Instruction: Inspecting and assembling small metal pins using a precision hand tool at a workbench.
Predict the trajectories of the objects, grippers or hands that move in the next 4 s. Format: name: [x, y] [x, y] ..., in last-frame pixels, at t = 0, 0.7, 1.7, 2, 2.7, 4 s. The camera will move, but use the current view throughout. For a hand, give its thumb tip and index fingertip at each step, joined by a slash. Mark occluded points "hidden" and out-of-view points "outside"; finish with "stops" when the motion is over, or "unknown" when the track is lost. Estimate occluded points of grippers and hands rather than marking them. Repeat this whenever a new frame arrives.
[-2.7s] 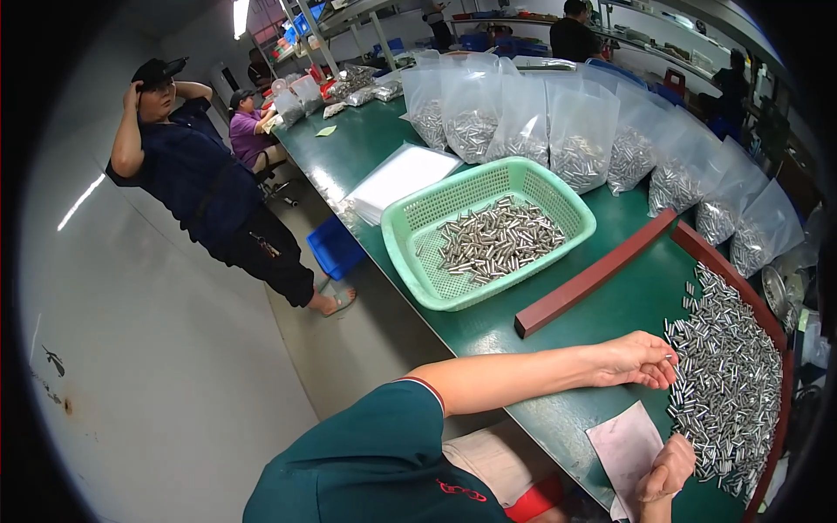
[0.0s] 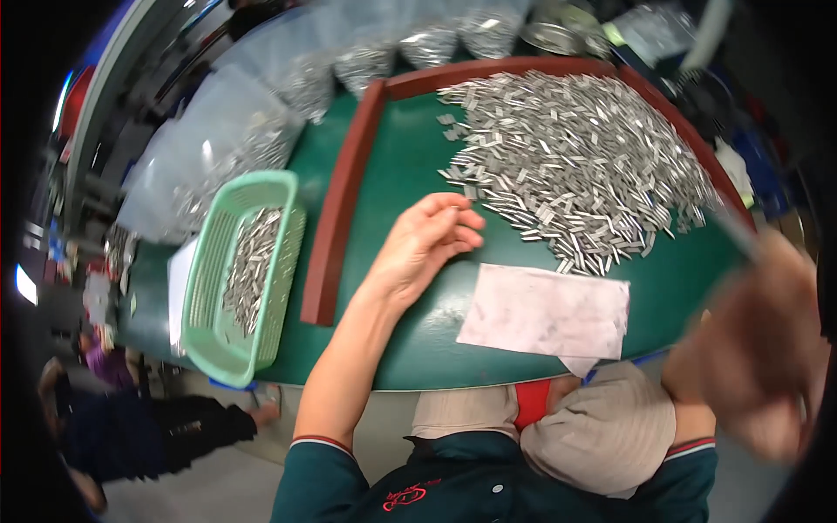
metal hand tool with dark pointed blade: [736, 233] [573, 226] [568, 234] [567, 233] [545, 254] [536, 265]
small silver metal pin: hidden [432, 219] [448, 207] [454, 217] [495, 281] [494, 279]
left hand: [452, 209]/[462, 205] [419, 201]/[436, 213] [441, 215]/[444, 201] [445, 221]/[440, 218] [486, 281]/[474, 277] [484, 284]/[469, 278]

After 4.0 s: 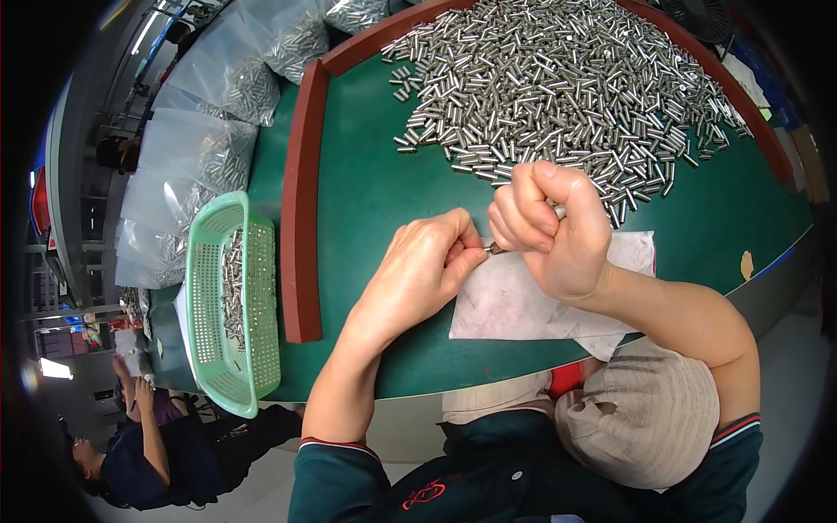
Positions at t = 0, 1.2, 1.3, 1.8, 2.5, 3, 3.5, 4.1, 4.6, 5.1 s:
small silver metal pin: [487, 248] hidden hidden hidden [318, 166] stops
small silver metal pin: hidden hidden hidden hidden hidden hidden [479, 236] [485, 255] stops
left hand: [479, 255]/[459, 250] [410, 154]/[401, 152] [404, 154]/[397, 153] [361, 176]/[359, 169] [333, 189]/[324, 183] [394, 157]/[391, 143] [459, 237]/[452, 233] [469, 261]/[457, 259] stops
right hand: [538, 158]/[552, 226] [523, 170]/[549, 226] [522, 168]/[548, 223] [523, 168]/[549, 222] [521, 166]/[547, 219] [519, 161]/[546, 216] [544, 150]/[560, 215] [529, 167]/[552, 223] [530, 169]/[553, 228] [523, 178]/[545, 237]

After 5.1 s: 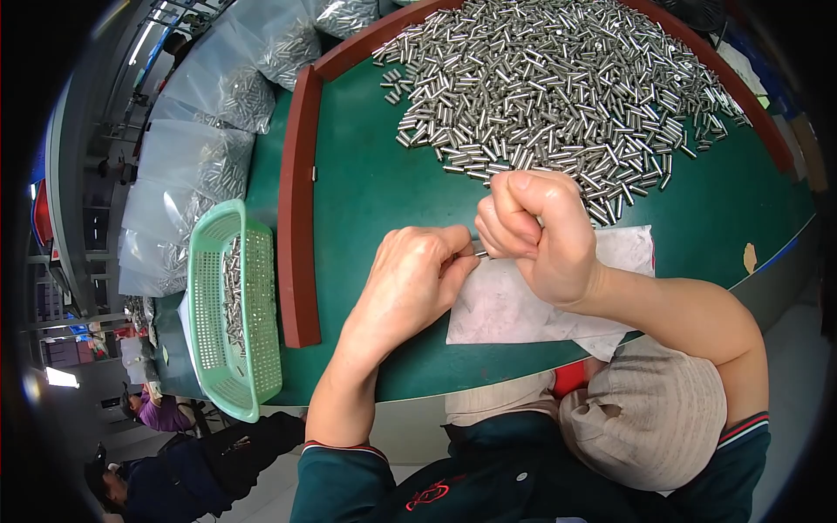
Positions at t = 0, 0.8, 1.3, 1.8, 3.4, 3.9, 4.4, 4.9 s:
metal hand tool with dark pointed blade: [518, 235] [522, 225] [518, 224] [518, 221] [519, 216] [517, 218] [518, 218] [514, 211]
small silver metal pin: [480, 254] [434, 191] hidden hidden [416, 180] hidden hidden hidden
left hand: [466, 261]/[453, 262] [420, 200]/[432, 189] [333, 174]/[325, 176] [328, 172]/[317, 179] [408, 176]/[423, 176] [331, 157]/[353, 189] [360, 178]/[355, 177] [369, 171]/[363, 178]
right hand: [511, 173]/[537, 233] [520, 167]/[547, 219] [519, 159]/[544, 209] [515, 157]/[542, 206] [514, 149]/[543, 198] [516, 150]/[542, 196] [516, 149]/[542, 195] [514, 141]/[540, 189]

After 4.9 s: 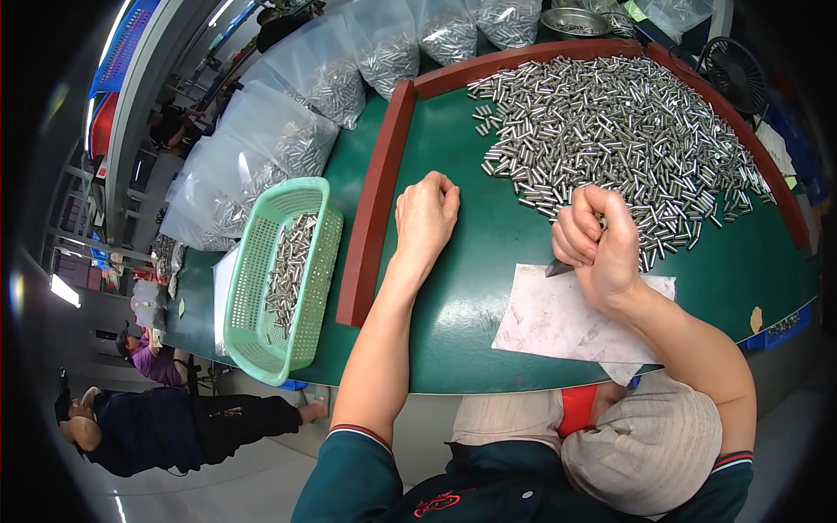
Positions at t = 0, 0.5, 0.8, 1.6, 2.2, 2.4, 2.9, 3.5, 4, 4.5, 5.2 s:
metal hand tool with dark pointed blade: [575, 248] hidden hidden hidden hidden hidden [662, 194] [649, 213] [645, 223] [637, 232] [627, 234]
small silver metal pin: hidden hidden hidden hidden hidden hidden hidden [566, 238] [559, 237] [540, 243] [535, 226]
small silver metal pin: hidden hidden hidden hidden hidden hidden hidden hidden [547, 244] [530, 235] hidden
left hand: [450, 191]/[443, 195] [531, 80]/[523, 97] [552, 6]/[547, 13] [498, 14]/[466, 37] [254, 233]/[249, 214] [321, 230]/[324, 222] [548, 235]/[544, 231] [556, 241]/[558, 233] [553, 250]/[550, 239] [527, 243]/[524, 234] [527, 230]/[527, 222]
right hand: [586, 194]/[599, 235] [565, 228]/[573, 273] [538, 260]/[546, 285] [559, 248]/[564, 279] [576, 235]/[587, 279] [621, 196]/[624, 247] [693, 146]/[689, 191] [678, 160]/[672, 212] [660, 178]/[654, 229] [647, 185]/[645, 235] [634, 187]/[634, 238]

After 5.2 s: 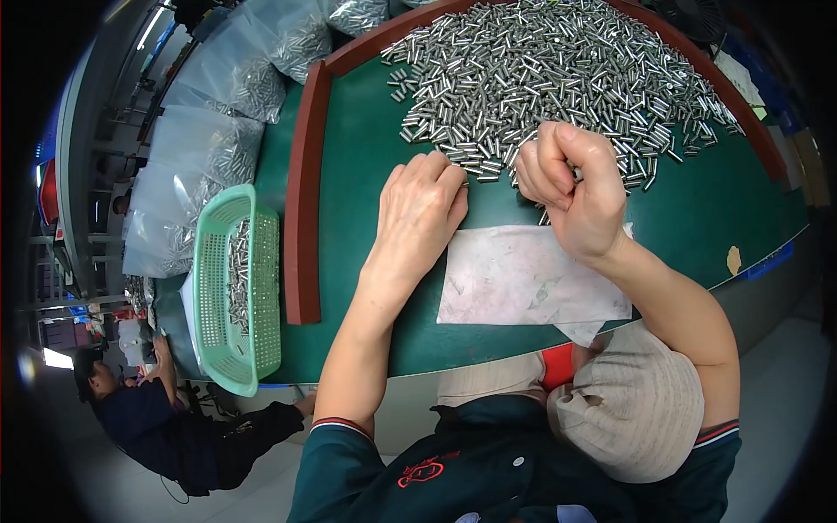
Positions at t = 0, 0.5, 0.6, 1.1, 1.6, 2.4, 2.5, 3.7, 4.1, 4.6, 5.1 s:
metal hand tool with dark pointed blade: [556, 184] [566, 193] [567, 193] [533, 213] [525, 222] hidden hidden hidden [534, 211] [535, 208] [537, 204]
small silver metal pin: [460, 188] [452, 175] [452, 176] [477, 236] [477, 239] [474, 239] [474, 239] [480, 241] [467, 208] [459, 199] [452, 191]
left hand: [455, 192]/[454, 184] [450, 178]/[454, 175] [450, 179]/[453, 176] [471, 245]/[465, 234] [475, 248]/[468, 236] [476, 245]/[467, 236] [476, 245]/[466, 236] [475, 251]/[470, 238] [467, 215]/[465, 214] [462, 204]/[461, 197] [449, 192]/[454, 191]
right hand: [556, 130]/[567, 186] [561, 137]/[573, 192] [561, 137]/[571, 191] [546, 145]/[557, 207] [532, 163]/[547, 218] [507, 207]/[516, 247] [506, 207]/[515, 246] unknown

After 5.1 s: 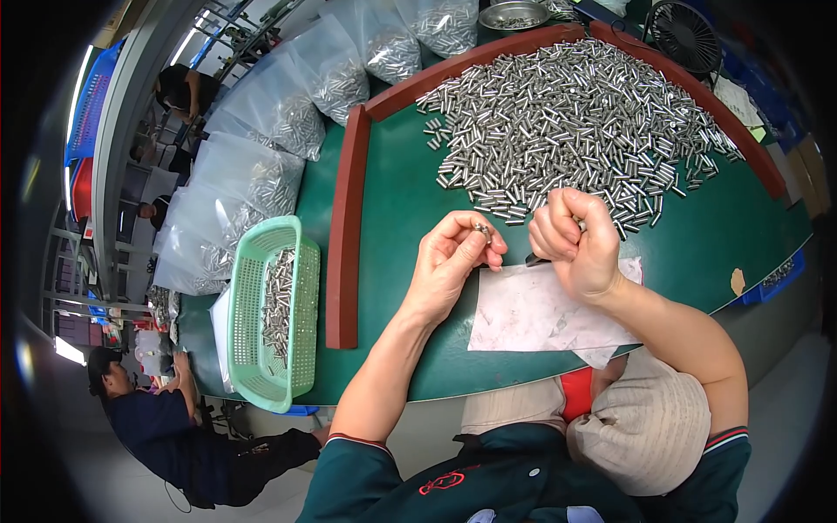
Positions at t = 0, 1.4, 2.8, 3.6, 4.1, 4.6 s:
metal hand tool with dark pointed blade: [555, 242] hidden [541, 258] [537, 258] [545, 251] [553, 244]
small silver metal pin: [483, 231] [453, 247] hidden hidden hidden hidden
small silver metal pin: hidden [454, 234] [506, 274] [506, 274] [495, 262] [482, 248]
left hand: [480, 232]/[484, 231] [442, 222]/[456, 201] [497, 278]/[485, 276] [495, 279]/[485, 277] [497, 277]/[486, 277] [481, 251]/[482, 249]

